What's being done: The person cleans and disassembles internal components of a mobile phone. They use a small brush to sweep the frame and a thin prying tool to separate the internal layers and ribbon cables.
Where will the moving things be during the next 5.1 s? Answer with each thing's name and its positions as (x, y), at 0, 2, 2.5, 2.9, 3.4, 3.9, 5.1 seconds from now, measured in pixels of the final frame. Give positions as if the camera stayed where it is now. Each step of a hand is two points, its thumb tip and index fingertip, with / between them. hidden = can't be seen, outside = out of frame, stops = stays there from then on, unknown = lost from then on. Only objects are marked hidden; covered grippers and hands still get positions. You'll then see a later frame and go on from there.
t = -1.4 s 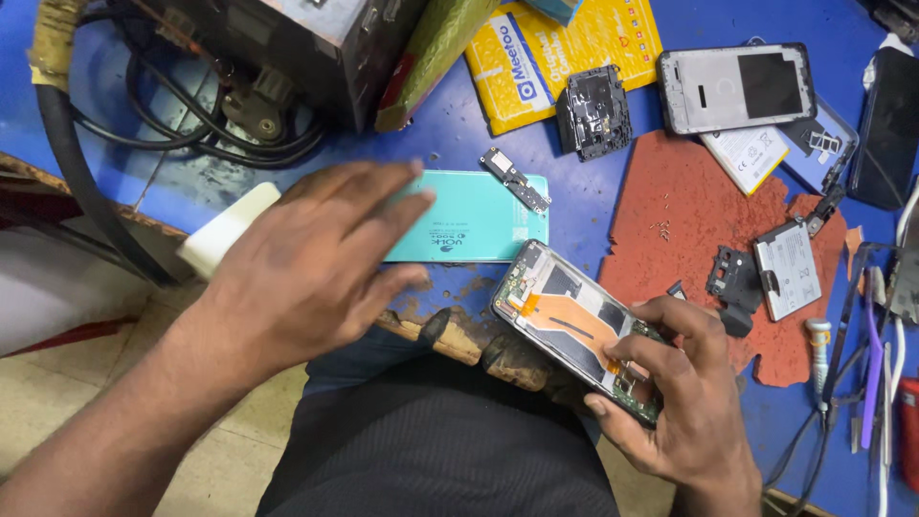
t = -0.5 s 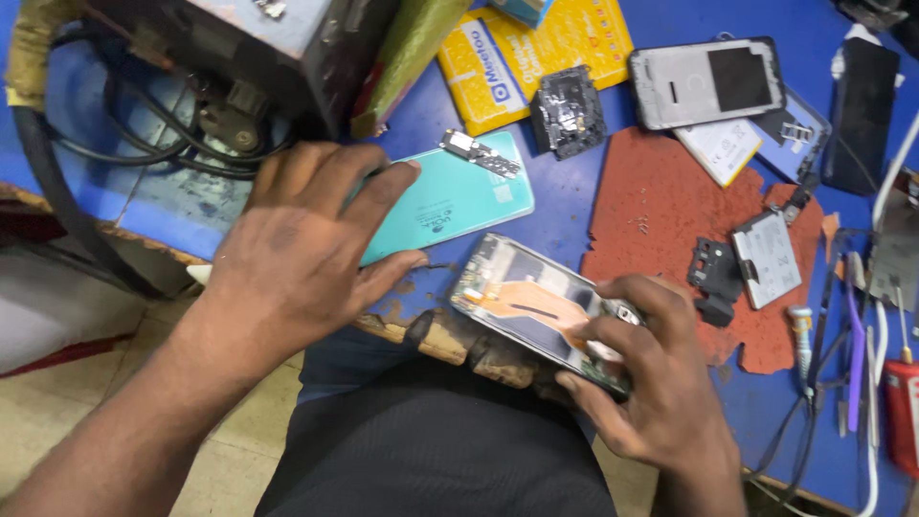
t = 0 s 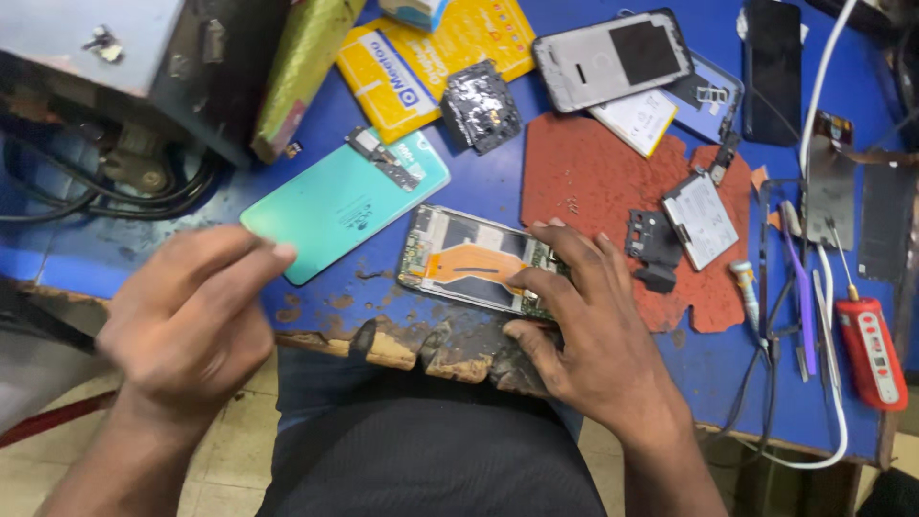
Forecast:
opened phone with orange ribbon cable: (485, 264) (458, 252) stops
grey phone frame with black patch: (612, 60) hidden (548, 165) (574, 323) (584, 306) (582, 326) (564, 293)
thin metal prying blade: hidden (605, 323) (650, 301) (684, 285) (611, 300) (614, 303) (539, 296)
right hand: (510, 333)/(520, 281) (681, 351)/(695, 340) (616, 330)/(631, 323) (685, 310)/(696, 270) (621, 316)/(624, 284) (627, 314)/(626, 289) (539, 305)/(555, 289)

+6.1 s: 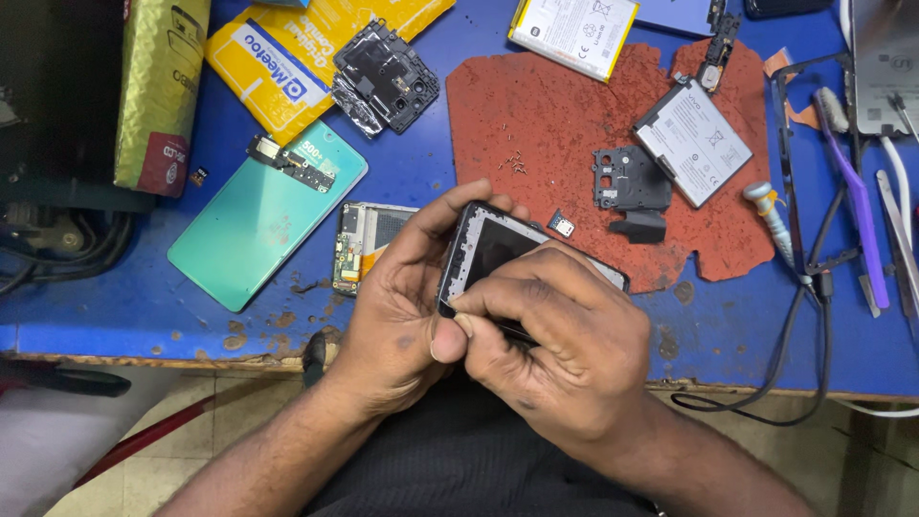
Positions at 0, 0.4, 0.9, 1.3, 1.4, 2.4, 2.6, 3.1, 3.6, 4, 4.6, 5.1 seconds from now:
grey phone frame with black patch: (514, 270) (514, 271) (483, 352) (469, 356) (466, 358) (454, 351) (448, 351) (447, 316) (433, 267) (430, 261) (440, 284) (567, 238)
thin metal prying blade: hidden hidden (441, 254) (428, 249) (427, 249) (425, 244) (421, 261) (404, 319) (376, 401) (374, 416) (520, 335) (625, 330)
left hand: (450, 339)/(483, 188) (445, 346)/(485, 188) (377, 269)/(487, 175) (382, 234)/(482, 172) (381, 233)/(483, 177) (391, 217)/(494, 183) (396, 212)/(502, 185) (385, 179)/(497, 170) (352, 125)/(456, 131) (351, 115)/(455, 123) (402, 119)/(502, 147) (358, 251)/(446, 123)
right hand: (461, 319)/(474, 297) (460, 326)/(473, 303) (462, 261)/(467, 239) (436, 255)/(444, 228) (437, 256)/(441, 230) (443, 249)/(441, 233) (441, 262)/(441, 244) (424, 324)/(421, 304) (391, 392)/(389, 386) (389, 405)/(381, 402) (534, 362)/(534, 345) (639, 355)/(636, 335)

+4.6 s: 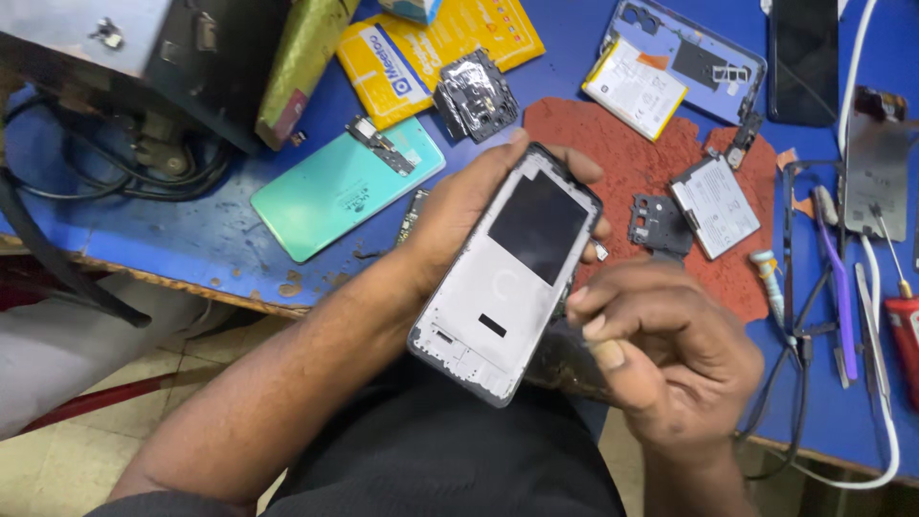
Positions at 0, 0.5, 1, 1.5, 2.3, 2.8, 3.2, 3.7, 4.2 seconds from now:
grey phone frame with black patch: (505, 274) (631, 253) (620, 272) (587, 277) (584, 281) (590, 277) (592, 273) (591, 275) (575, 315)
thin metal prying blade: (589, 319) (667, 336) (669, 318) (573, 226) (568, 236) (549, 269) (532, 296) (534, 306) (554, 259)
left hand: (517, 131)/(588, 173) (509, 208)/(562, 140) (566, 319)/(572, 184) (563, 336)/(573, 202) (558, 332)/(571, 212) (555, 322)/(580, 207) (547, 319)/(579, 208) (549, 318)/(583, 212) (508, 269)/(571, 210)
right hand: (599, 341)/(598, 329) (678, 357)/(675, 342) (663, 326)/(672, 314) (581, 236)/(595, 217) (576, 246)/(591, 228) (557, 281)/(568, 268) (537, 303)/(553, 289) (542, 313)/(555, 297) (564, 273)/(577, 252)

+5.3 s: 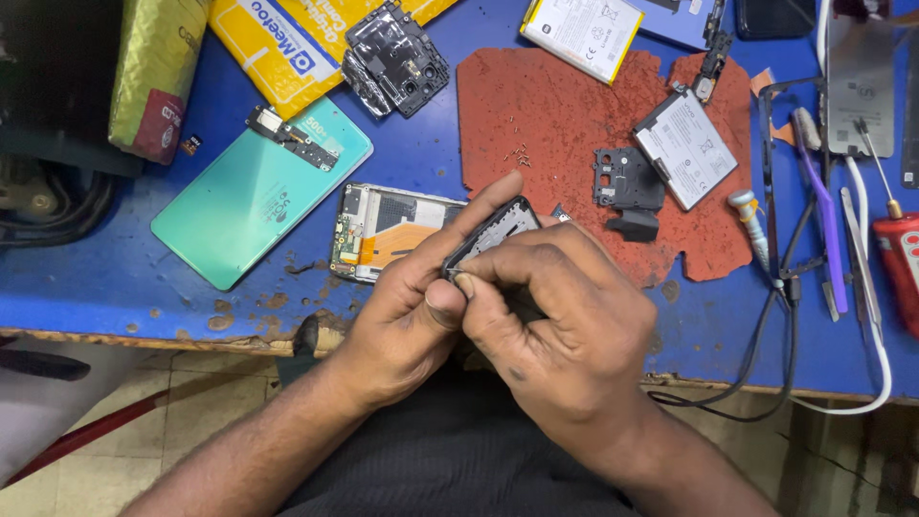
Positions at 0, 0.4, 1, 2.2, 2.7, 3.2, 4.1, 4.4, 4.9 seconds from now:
grey phone frame with black patch: (510, 287) (508, 290) (508, 291) (522, 296) (523, 293) (519, 292) (521, 272) (516, 276) (495, 348)
thin metal prying blade: (455, 271) (467, 263) (484, 247) (523, 213) (518, 217) (522, 208) (474, 276) (458, 291) (457, 237)
left hand: (440, 301)/(509, 188) (447, 306)/(504, 189) (450, 306)/(503, 188) (465, 325)/(506, 193) (461, 321)/(505, 194) (467, 320)/(505, 194) (457, 320)/(507, 182) (447, 311)/(511, 191) (404, 246)/(516, 186)
right hand: (469, 278)/(486, 265) (480, 271)/(495, 259) (497, 250)/(513, 240) (534, 219)/(548, 217) (527, 223)/(546, 220) (530, 215)/(553, 217) (481, 285)/(496, 270) (469, 294)/(482, 278) (474, 246)/(487, 228)

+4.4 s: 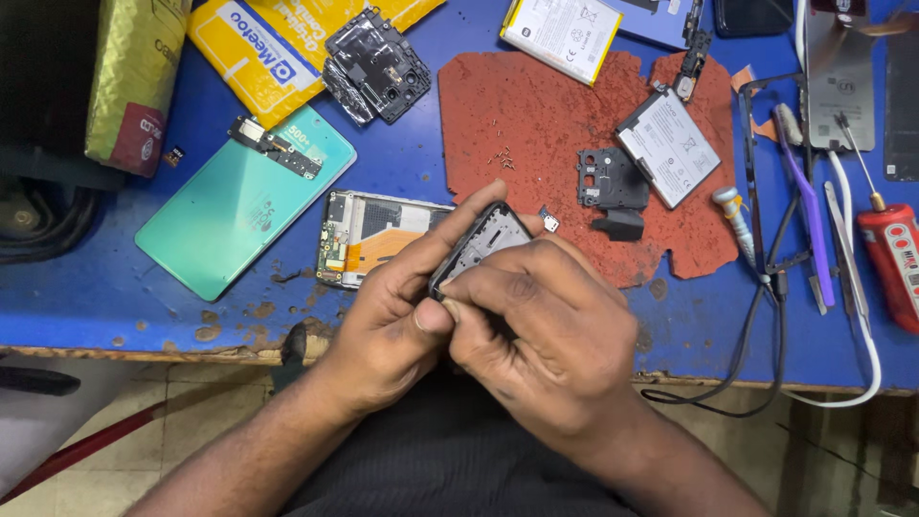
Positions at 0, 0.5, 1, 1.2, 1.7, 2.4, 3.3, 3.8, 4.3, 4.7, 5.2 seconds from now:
grey phone frame with black patch: (500, 279) (482, 350) (478, 350) (470, 351) (443, 354) (446, 318) (424, 263) (429, 274) (492, 317) (481, 255) (480, 306)
thin metal prying blade: (444, 296) (440, 242) (434, 243) (430, 246) (421, 255) (408, 321) (365, 412) (404, 379) (426, 333) (441, 299) (459, 262)
left hand: (430, 315)/(494, 196) (387, 252)/(499, 191) (389, 251)/(497, 191) (386, 240)/(500, 197) (381, 215)/(496, 203) (390, 167)/(509, 185) (352, 108)/(469, 134) (392, 115)/(497, 149) (469, 231)/(520, 189) (446, 380)/(387, 160) (467, 374)/(458, 205)
right hand: (455, 298)/(466, 282) (458, 251)/(469, 233) (448, 251)/(460, 233) (444, 255)/(453, 237) (437, 266)/(441, 242) (426, 329)/(430, 310) (382, 400)/(374, 399) (443, 367)/(436, 347) (618, 231)/(608, 222) (629, 239)/(621, 230) (487, 273)/(496, 257)

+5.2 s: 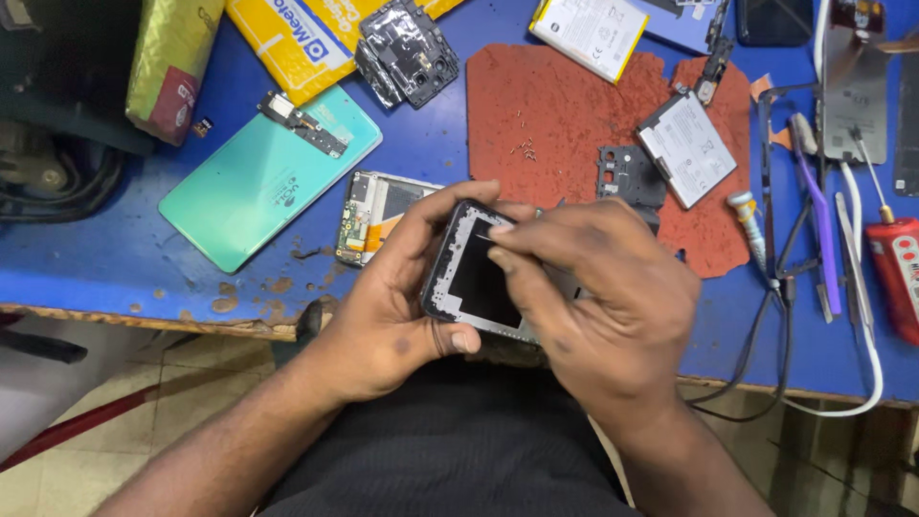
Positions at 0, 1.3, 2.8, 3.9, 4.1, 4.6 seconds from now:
thin metal prying blade: (488, 238) (477, 216) (483, 211) (480, 211) (486, 215) hidden
left hand: (491, 347)/(487, 186) (488, 338)/(485, 199) (486, 340)/(481, 198) (486, 342)/(482, 197) (489, 340)/(479, 193) (454, 297)/(466, 155)
right hand: (514, 253)/(526, 235) (485, 225)/(502, 213) (484, 216)/(509, 214) (484, 218)/(507, 217) (499, 226)/(519, 221) (628, 261)/(625, 232)

